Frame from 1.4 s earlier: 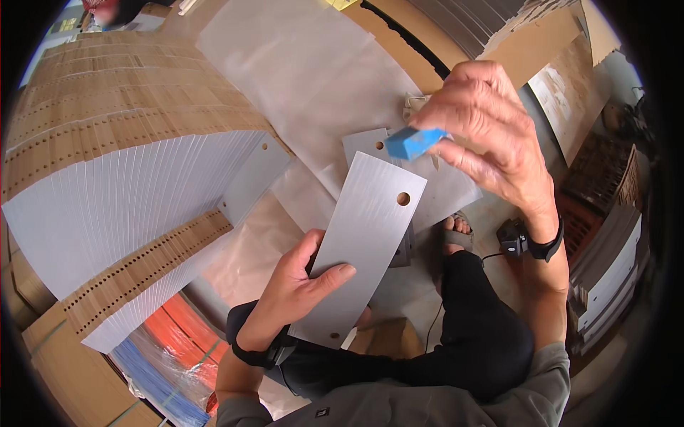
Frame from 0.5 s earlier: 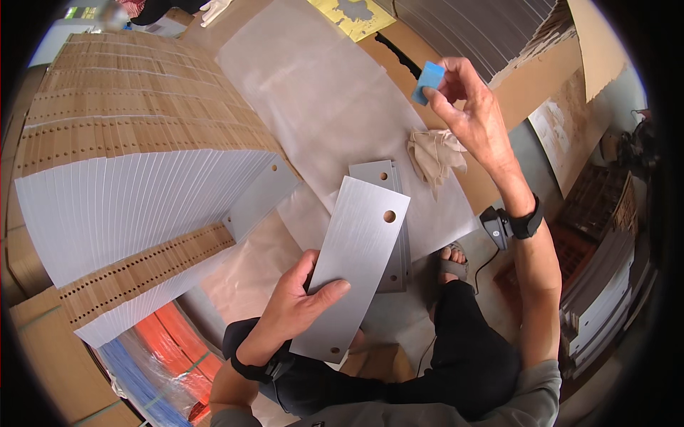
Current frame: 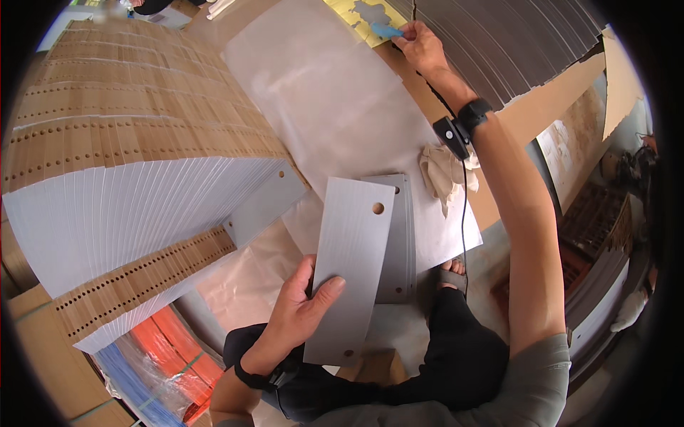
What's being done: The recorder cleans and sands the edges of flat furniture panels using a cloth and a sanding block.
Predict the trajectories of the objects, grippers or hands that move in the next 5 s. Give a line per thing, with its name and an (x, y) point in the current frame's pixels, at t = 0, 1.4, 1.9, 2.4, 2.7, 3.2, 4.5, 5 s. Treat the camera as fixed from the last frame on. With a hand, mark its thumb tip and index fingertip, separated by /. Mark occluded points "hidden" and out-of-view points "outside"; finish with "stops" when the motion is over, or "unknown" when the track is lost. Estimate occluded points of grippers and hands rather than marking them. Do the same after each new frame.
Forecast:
grey panel with two holes: (348, 269) (386, 245) stops
cream cloth: (445, 173) (495, 201) (560, 360) hidden hidden (583, 412) hidden hidden
grey panel with two holes: hidden hidden (601, 313) (601, 313) (601, 313) (601, 313) outside (502, 416)
left hand: (343, 280)/(338, 266) (361, 248)/(358, 226) (289, 414)/(291, 391) (477, 425)/(487, 405) (565, 343)/(560, 322) (573, 278)/(565, 263) outside/(519, 426) outside/(529, 421)
right hand: (392, 38)/(402, 33) (501, 208)/(507, 179) (559, 362)/(576, 335) unknown

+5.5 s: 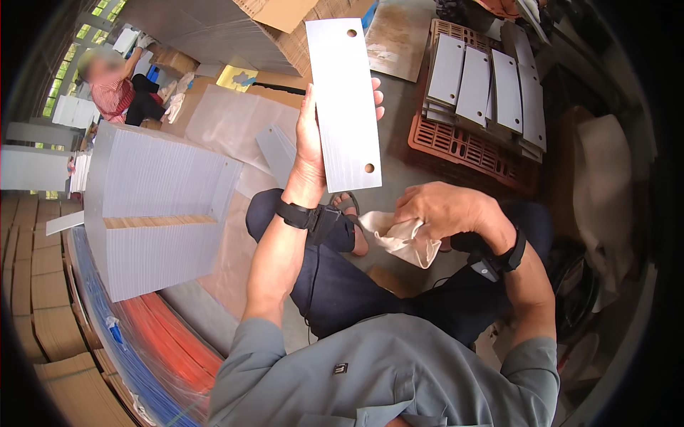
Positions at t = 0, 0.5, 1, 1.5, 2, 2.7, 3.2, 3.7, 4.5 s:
cream cloth: (403, 237) (402, 171) (409, 177) (409, 176) (430, 175) (420, 235) (410, 136) (439, 206) (414, 113)
grey panel with two holes: (345, 105) (350, 98) (363, 100) (358, 100) (361, 106) (341, 92) (356, 101) (336, 98) (388, 121)
left hand: (312, 84)/(360, 71) (309, 87)/(368, 69) (325, 98)/(385, 81) (322, 97)/(381, 80) (321, 97)/(383, 82) (297, 76)/(355, 58) (320, 84)/(378, 69) (292, 85)/(345, 63) (361, 100)/(400, 95)
right hand: (417, 237)/(399, 224) (403, 159)/(406, 148) (398, 151)/(395, 147) (398, 153)/(398, 148) (422, 152)/(413, 142) (417, 236)/(400, 231) (401, 138)/(393, 125) (426, 208)/(415, 198) (399, 105)/(396, 68)

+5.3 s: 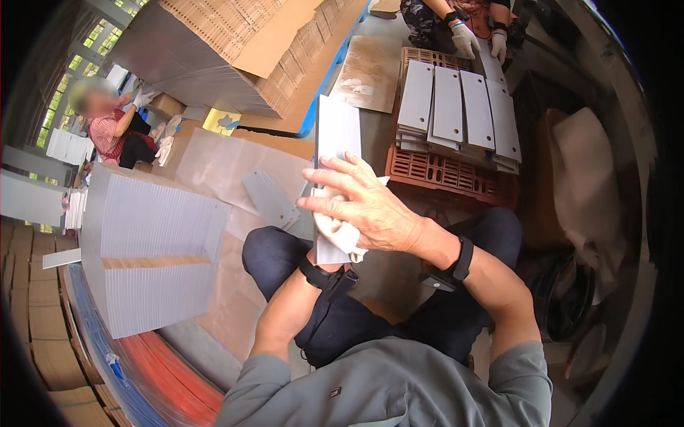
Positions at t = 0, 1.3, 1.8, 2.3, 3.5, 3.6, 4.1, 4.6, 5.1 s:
cream cloth: (336, 226) (344, 258) (402, 239) (369, 189) (393, 144) (413, 114) (365, 220) (381, 210) (378, 213)
grey panel with two holes: (339, 171) (323, 167) (296, 160) (343, 166) (360, 173) (361, 176) (300, 154) (279, 156) (285, 153)
left hand: (333, 195)/(349, 174) (292, 154)/(342, 141) (257, 157)/(307, 133) (306, 164)/(355, 150) (330, 171)/(372, 161) (329, 169)/(380, 165) (270, 151)/(315, 129) (236, 161)/(292, 127) (245, 160)/(301, 128)
right hand: (336, 218)/(312, 183) (352, 249)/(346, 243) (378, 246)/(392, 221) (368, 180)/(374, 164) (391, 129)/(397, 111) (408, 102)/(415, 88) (375, 212)/(361, 202) (369, 201)/(358, 196) (355, 204)/(348, 201)

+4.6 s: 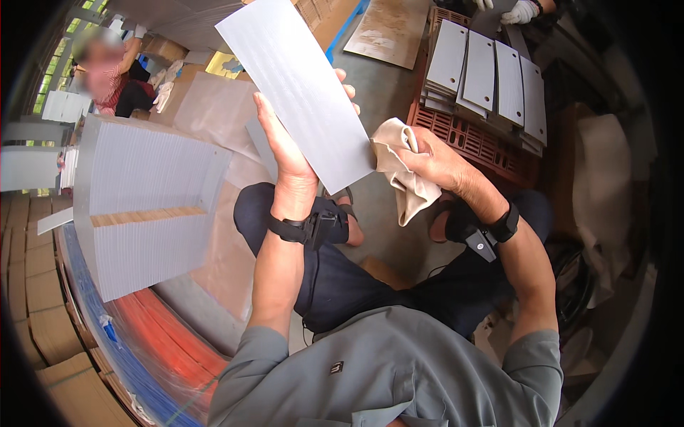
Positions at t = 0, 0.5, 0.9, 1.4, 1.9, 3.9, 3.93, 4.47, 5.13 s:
blue sanding block: (234, 67) (234, 67) (234, 67) (234, 67) (234, 67) (240, 74) (238, 77) (182, 118) (165, 225)
cream cloth: (403, 169) (399, 172) (403, 162) (372, 148) (398, 65) (282, 96) stops
grey panel with two holes: (299, 94) (307, 91) (310, 98) (326, 96) (388, 184) (211, 135) (210, 133) (176, 172) (152, 209)
left hand: (247, 96)/(318, 63) (258, 95)/(328, 66) (262, 94)/(331, 66) (283, 92)/(345, 74) (351, 165)/(400, 169) (192, 143)/(222, 126) (190, 141)/(220, 123) (150, 178)/(171, 146) (132, 225)/(137, 189)
right hand: (397, 158)/(382, 150) (380, 159)/(371, 155) (391, 127)/(381, 138) (375, 148)/(373, 125) (381, 52)/(387, 41) (256, 75)/(251, 76) (256, 76)/(251, 76) (208, 108)/(207, 96) (217, 214)/(199, 200)

